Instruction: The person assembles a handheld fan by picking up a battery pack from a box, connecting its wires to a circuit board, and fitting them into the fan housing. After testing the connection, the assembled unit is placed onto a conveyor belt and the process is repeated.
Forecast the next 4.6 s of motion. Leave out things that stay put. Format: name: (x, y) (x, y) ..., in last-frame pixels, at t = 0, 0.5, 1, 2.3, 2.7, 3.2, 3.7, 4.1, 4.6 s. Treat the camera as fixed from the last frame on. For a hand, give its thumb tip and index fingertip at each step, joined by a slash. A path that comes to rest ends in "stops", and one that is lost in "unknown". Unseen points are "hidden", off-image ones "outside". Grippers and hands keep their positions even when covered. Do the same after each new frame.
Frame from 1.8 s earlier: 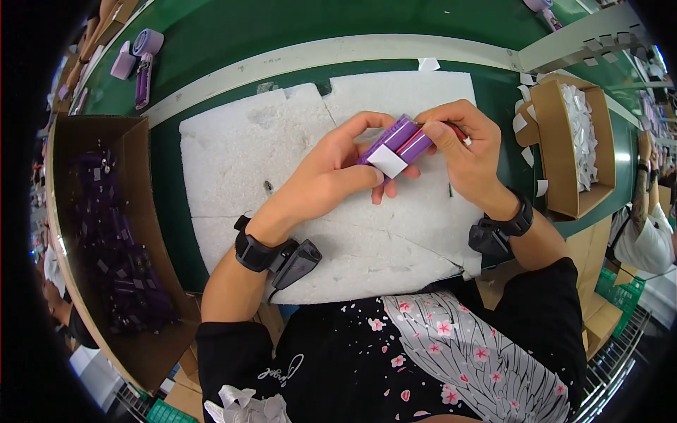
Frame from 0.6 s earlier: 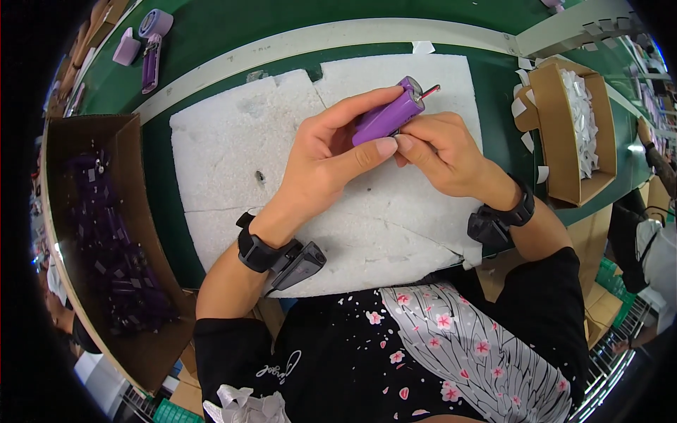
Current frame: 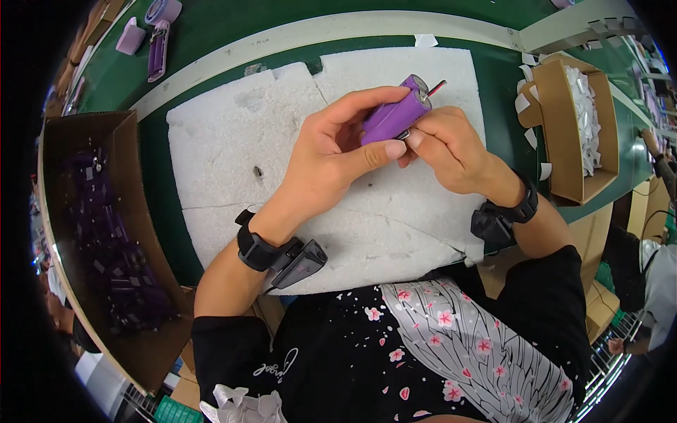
purple battery pack with wires: (397, 111) (398, 109) (401, 114) (420, 121) (427, 123) (438, 154) (452, 117) (457, 5) (454, 115)
lilac handheld fan with battery fitted: (131, 37) (131, 37) (131, 37) (161, 6) (165, 11) (316, 119) (397, 77) outside outside
left hand: (404, 147)/(403, 88) (406, 146)/(403, 87) (405, 152)/(404, 95) (186, 3)/outside (175, 2)/(161, 4) (248, 31)/(291, 39) (324, 36)/(348, 36) (366, 43)/(380, 43) (435, 117)/(435, 79)
right hand: (411, 136)/(404, 148) (409, 131)/(400, 138) (418, 136)/(416, 143) (433, 72)/(418, 90) (424, 66)/(407, 83) (402, 108)/(382, 98) (416, 84)/(403, 74) outside (446, 60)/(433, 60)

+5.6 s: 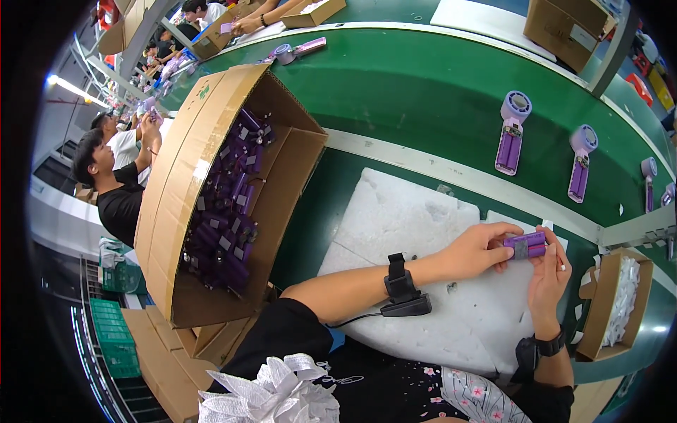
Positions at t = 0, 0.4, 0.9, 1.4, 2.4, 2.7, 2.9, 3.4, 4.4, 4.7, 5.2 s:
purple battery pack with wires: (525, 245) (522, 242) (524, 245) (528, 246) (526, 245) (526, 244) (529, 245) (529, 245) (529, 246) (530, 248) (528, 262)
left hand: (509, 252)/(524, 232) (505, 243)/(520, 228) (506, 245)/(523, 231) (509, 247)/(526, 231) (507, 246)/(524, 231) (508, 245)/(523, 233) (512, 246)/(526, 233) (512, 246)/(527, 234) (512, 247)/(526, 235) (513, 253)/(525, 241) (496, 189)/(501, 178)
right hand: (555, 245)/(543, 228) (544, 248)/(540, 231) (543, 248)/(543, 232) (542, 252)/(543, 232) (537, 252)/(539, 233) (539, 252)/(539, 232) (542, 252)/(543, 233) (542, 252)/(542, 233) (542, 252)/(543, 233) (545, 251)/(545, 232) (551, 245)/(542, 241)

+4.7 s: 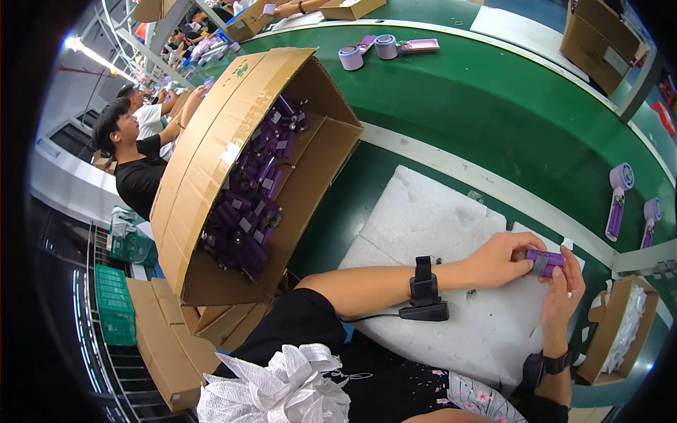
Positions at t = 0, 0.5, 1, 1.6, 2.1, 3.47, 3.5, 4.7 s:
purple battery pack with wires: (544, 262) (540, 276) (535, 283) (549, 285) (537, 281) (521, 296) (521, 298) (524, 310)
lilac handheld fan with empty handle: (404, 47) (404, 47) (409, 50) (522, 120) (511, 284) (511, 273) (513, 274) (519, 288)
left hand: (527, 265)/(540, 254) (518, 200)/(524, 189) (412, 50)/(386, 31) (504, 96)/(497, 78) (520, 271)/(533, 243) (482, 264)/(489, 260) (481, 265)/(489, 261) (495, 303)/(505, 303)
right hand: (558, 267)/(559, 248) (564, 262)/(555, 256) (561, 256)/(548, 257) (573, 254)/(559, 253) (516, 279)/(532, 268) (504, 281)/(511, 265) (503, 282)/(511, 266) (510, 302)/(516, 298)

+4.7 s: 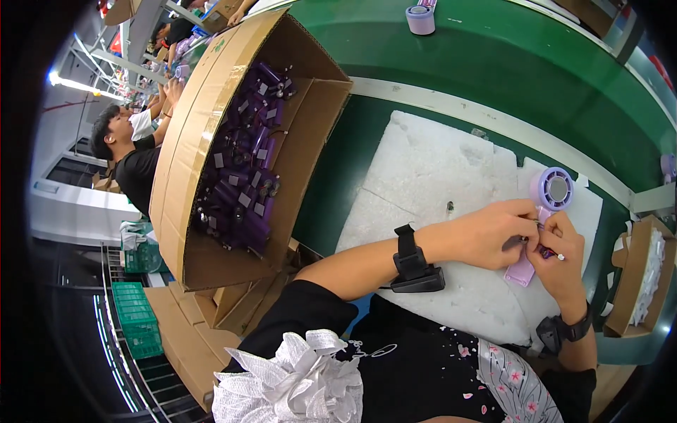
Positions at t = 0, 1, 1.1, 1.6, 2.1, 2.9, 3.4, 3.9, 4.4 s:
purple battery pack with wires: (547, 252) hidden hidden (530, 246) (529, 248) (534, 252) (508, 222) (498, 217) (522, 268)
lilac handheld fan with empty handle: (540, 224) (525, 222) (525, 220) (530, 221) (530, 221) (530, 221) (519, 203) (512, 202) (525, 219)
small green circuit board: hidden (497, 218) (496, 218) (501, 217) (501, 209) (510, 218) (487, 198) (482, 199) (515, 222)
left hand: (516, 246)/(527, 244) (491, 234)/(503, 224) (496, 235)/(505, 226) (503, 222)/(505, 220) (489, 228)/(508, 202) (495, 228)/(514, 214) (469, 201)/(477, 184) (463, 194)/(471, 182) (493, 222)/(510, 207)
right hand: (531, 244)/(537, 239) (509, 235)/(516, 233) (504, 236)/(513, 235) (509, 236)/(514, 227) (509, 239)/(509, 232) (514, 243)/(515, 237) (492, 213)/(501, 190) (483, 211)/(493, 192) (518, 233)/(522, 216)

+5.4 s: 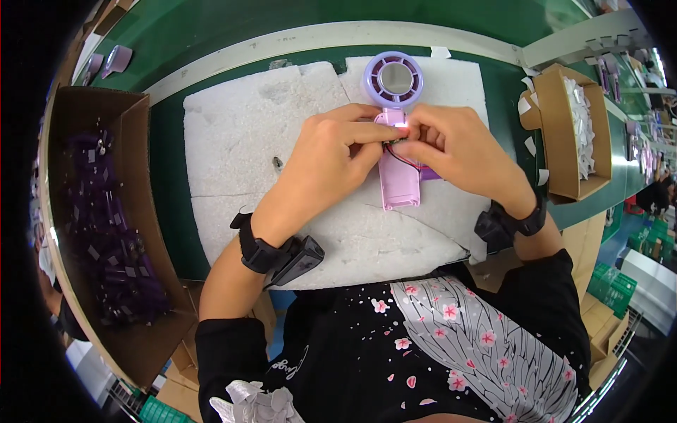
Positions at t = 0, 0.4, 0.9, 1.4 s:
purple battery pack with wires: (431, 172) (443, 154) (440, 152) (422, 172)
lilac handheld fan with empty handle: (397, 131) (392, 127) (367, 112) (371, 114)
small green circuit board: (394, 139) (392, 132) (369, 116) (374, 120)
left hand: (375, 143)/(396, 130) (375, 149)/(396, 125) (355, 130)/(370, 99) (366, 128)/(375, 103)
right hand: (407, 160)/(414, 140) (442, 172)/(431, 144) (461, 194)/(401, 127) (434, 209)/(395, 120)

